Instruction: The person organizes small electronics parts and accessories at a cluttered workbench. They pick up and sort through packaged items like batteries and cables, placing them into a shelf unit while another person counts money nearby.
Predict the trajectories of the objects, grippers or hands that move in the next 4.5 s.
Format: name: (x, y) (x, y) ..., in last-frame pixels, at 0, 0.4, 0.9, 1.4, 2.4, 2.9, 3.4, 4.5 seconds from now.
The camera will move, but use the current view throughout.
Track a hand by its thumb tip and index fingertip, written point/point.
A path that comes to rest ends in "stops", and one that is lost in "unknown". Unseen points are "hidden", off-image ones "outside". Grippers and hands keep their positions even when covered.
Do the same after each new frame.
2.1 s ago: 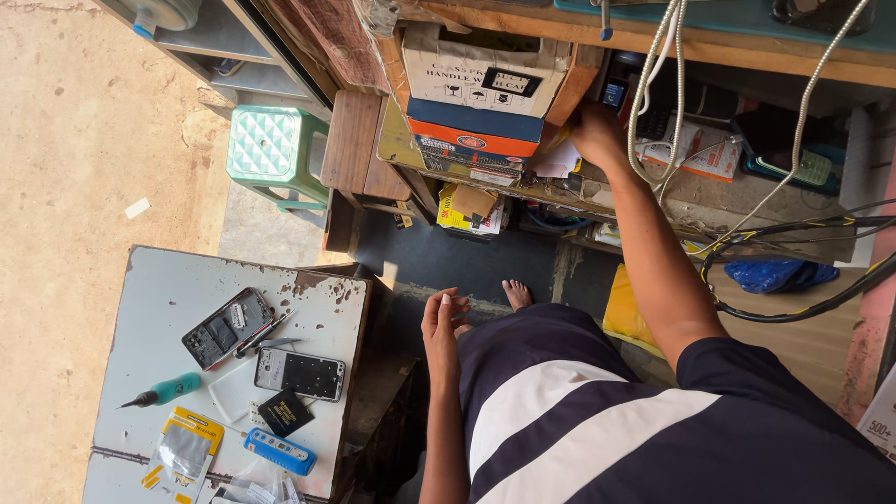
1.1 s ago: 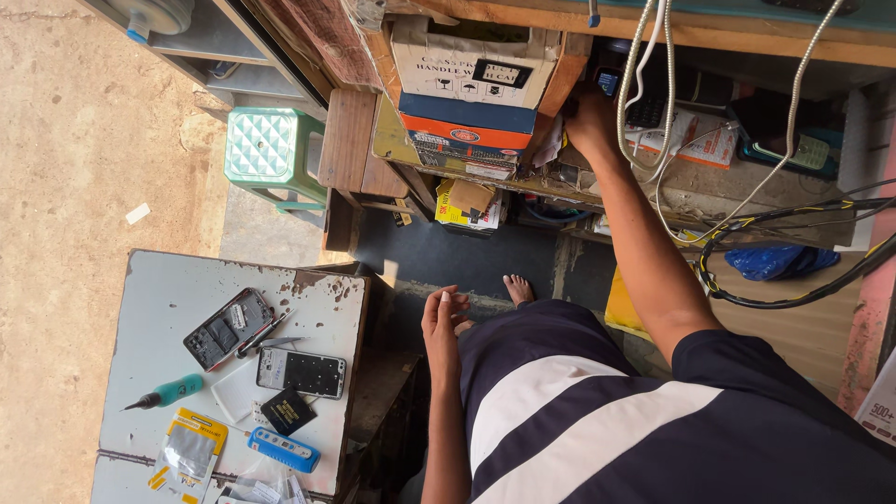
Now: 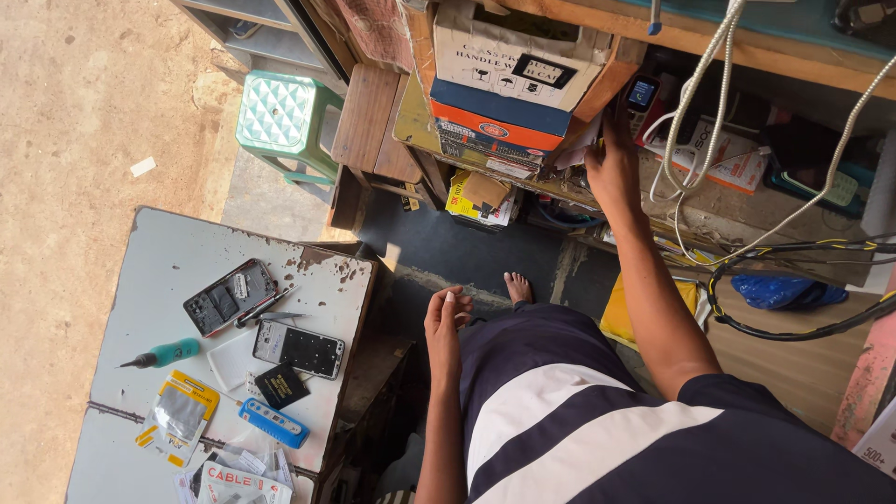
white CABLE packet with red lettering: (242, 489) (242, 489) (242, 489) (224, 494) (368, 346) (427, 298) (421, 299) (432, 297)
clear zip bag with red strip: (263, 459) (263, 459) (263, 459) (263, 459) (263, 459) (242, 458) (213, 491) (450, 289)
left hand: (449, 294)/(463, 289) (442, 299)/(455, 293) (419, 322)/(429, 313) (262, 452)/(227, 493) (378, 339)/(290, 369) (267, 445)/outside (221, 500)/(223, 496) (451, 329)/(401, 291)
right hand: (590, 150)/(606, 104) (523, 283)/(513, 271) (511, 286)/(510, 282) (492, 279)/(488, 275) (429, 339)/(401, 309) (455, 289)/(444, 272) (448, 289)/(434, 266) (472, 278)/(457, 277)

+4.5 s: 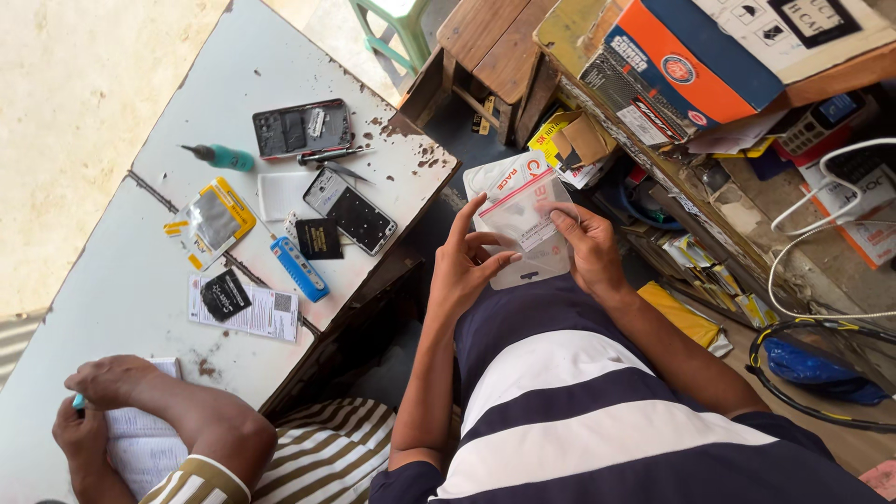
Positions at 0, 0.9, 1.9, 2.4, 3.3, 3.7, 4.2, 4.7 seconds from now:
white CABLE packet with red lettering: (515, 217) (542, 215) (544, 214) (541, 211) (520, 219) (525, 220) (531, 216) (664, 248)
clear zip bag with red strip: (528, 218) (546, 216) (573, 202) (721, 197) hidden hidden hidden hidden
left hand: (517, 257)/(482, 198) (521, 232)/(497, 199) (517, 218)/(516, 209) (509, 218)/(509, 211) (492, 226)/(491, 220) (495, 225)/(494, 219) (500, 222)/(500, 216) (655, 208)/(663, 206)
right hand: (557, 217)/(541, 209) (567, 219)/(561, 206) (598, 215)/(590, 202) (733, 209)/(765, 184) (790, 103)/(819, 76) (801, 109)/(818, 99) (785, 90)/(806, 63) (797, 115)/(808, 97)

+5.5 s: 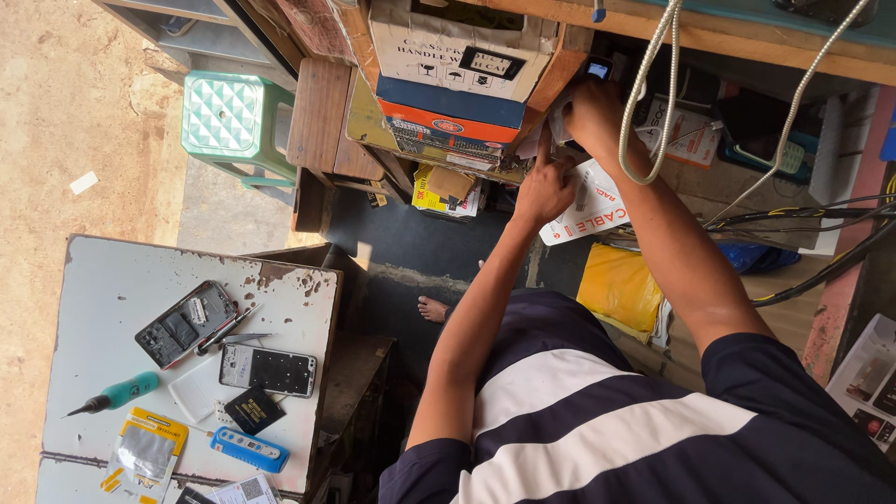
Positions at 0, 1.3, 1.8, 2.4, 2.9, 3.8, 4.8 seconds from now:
white CABLE packet with red lettering: (588, 204) (582, 193) (585, 190) (543, 214) (469, 257) hidden hidden
left hand: (569, 178)/(575, 162) (558, 173)/(563, 151) (557, 175)/(562, 151) (509, 213)/(515, 190) (446, 273)/(443, 260) (404, 347)/(409, 343) (215, 463)/outside
right hand: (570, 108)/(565, 96) (562, 81)/(559, 62) (551, 93)/(559, 60) (572, 77)/(571, 55) (501, 267)/(500, 246) (513, 223)/(511, 213) (501, 259)/(496, 259)

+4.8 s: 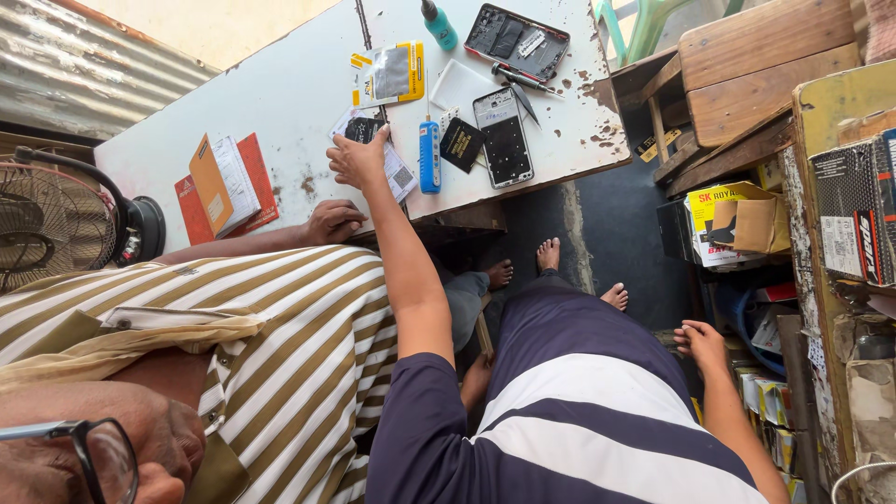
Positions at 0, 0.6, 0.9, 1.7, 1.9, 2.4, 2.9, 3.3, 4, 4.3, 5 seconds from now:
black battery packet with white lettering: (364, 133) (379, 136) (619, 244) outside outside outside outside hidden hidden hidden hidden
long laminated ID card: (385, 164) (385, 164) (385, 164) (385, 164) (385, 164) (385, 164) (385, 164) (385, 164) (370, 150) (369, 153) (502, 134)
left hand: (388, 131)/(339, 140) (374, 143)/(359, 133) (595, 234)/(602, 209) (548, 157)/(557, 156) (564, 162)/(571, 160) outside outside (800, 231)/(813, 158) (368, 234)/(368, 225) (369, 244)/(364, 231) (374, 236)/(367, 219)
right hand: (678, 312)/(673, 306) (669, 287)/(667, 278) (627, 287)/(642, 260) (877, 349)/outside (886, 357)/outside (878, 352)/outside outside outside unknown

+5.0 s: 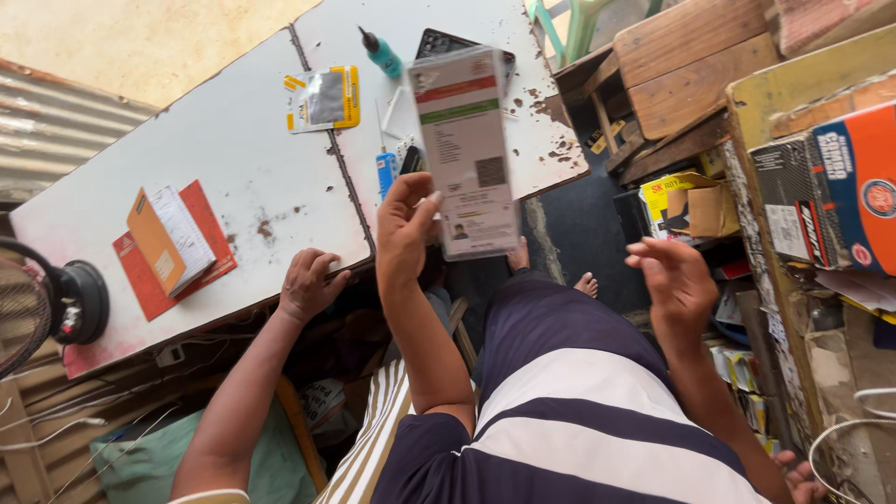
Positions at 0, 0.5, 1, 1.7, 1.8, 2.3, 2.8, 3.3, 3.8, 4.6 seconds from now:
long laminated ID card: (463, 154) (611, 180) (629, 173) (632, 185) (634, 186) (678, 202) (659, 218) (656, 208) (652, 214) (638, 211)
yellow and white packet with clear window: (323, 99) (323, 99) (325, 92) (394, 91) (511, 125) (642, 217) (639, 231) (888, 387) outside hidden
left hand: (347, 273)/(337, 257) (367, 134)/(324, 124) (344, 114)/(302, 101) (404, 134)/(380, 96) (495, 168)/(488, 126) (607, 233)/(636, 202) (613, 234)/(612, 185) (601, 214)/(604, 187) (597, 215)/(600, 190) (587, 215)/(589, 189)
right hand: (651, 260)/(652, 242) (614, 224)/(619, 205) (627, 219)/(632, 204) (639, 225)/(670, 187) (641, 225)/(689, 183) (687, 244)/(716, 209) (670, 254)/(689, 230) (887, 426)/outside outside outside

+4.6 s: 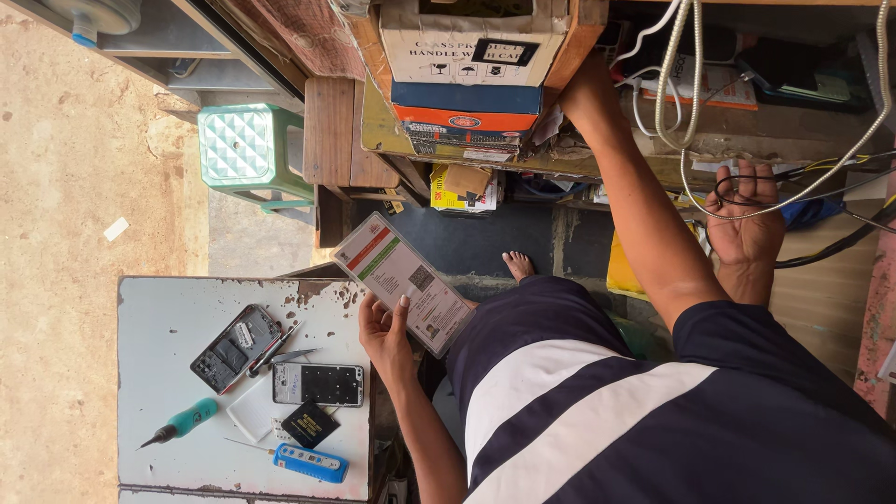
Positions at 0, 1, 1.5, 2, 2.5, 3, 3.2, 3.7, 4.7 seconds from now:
long laminated ID card: (402, 283) (503, 241) (588, 215) (572, 105) hidden hidden hidden hidden hidden
left hand: (405, 299)/(386, 285) (443, 291)/(428, 282) (448, 280)/(443, 270) (447, 284)/(444, 273) (459, 255)/(456, 245) (575, 183)/(586, 191) (595, 147)/(600, 152) (594, 102)/(602, 114) (573, 81)/(581, 100)
right hand: (567, 75)/(563, 44) (529, 249)/(525, 239) (630, 230)/(623, 214) (579, 120)/(588, 89) (550, 108)/(553, 75) (578, 250)/(589, 227) (605, 296)/(614, 282) (586, 311)/(591, 301) (558, 318)/(564, 310)

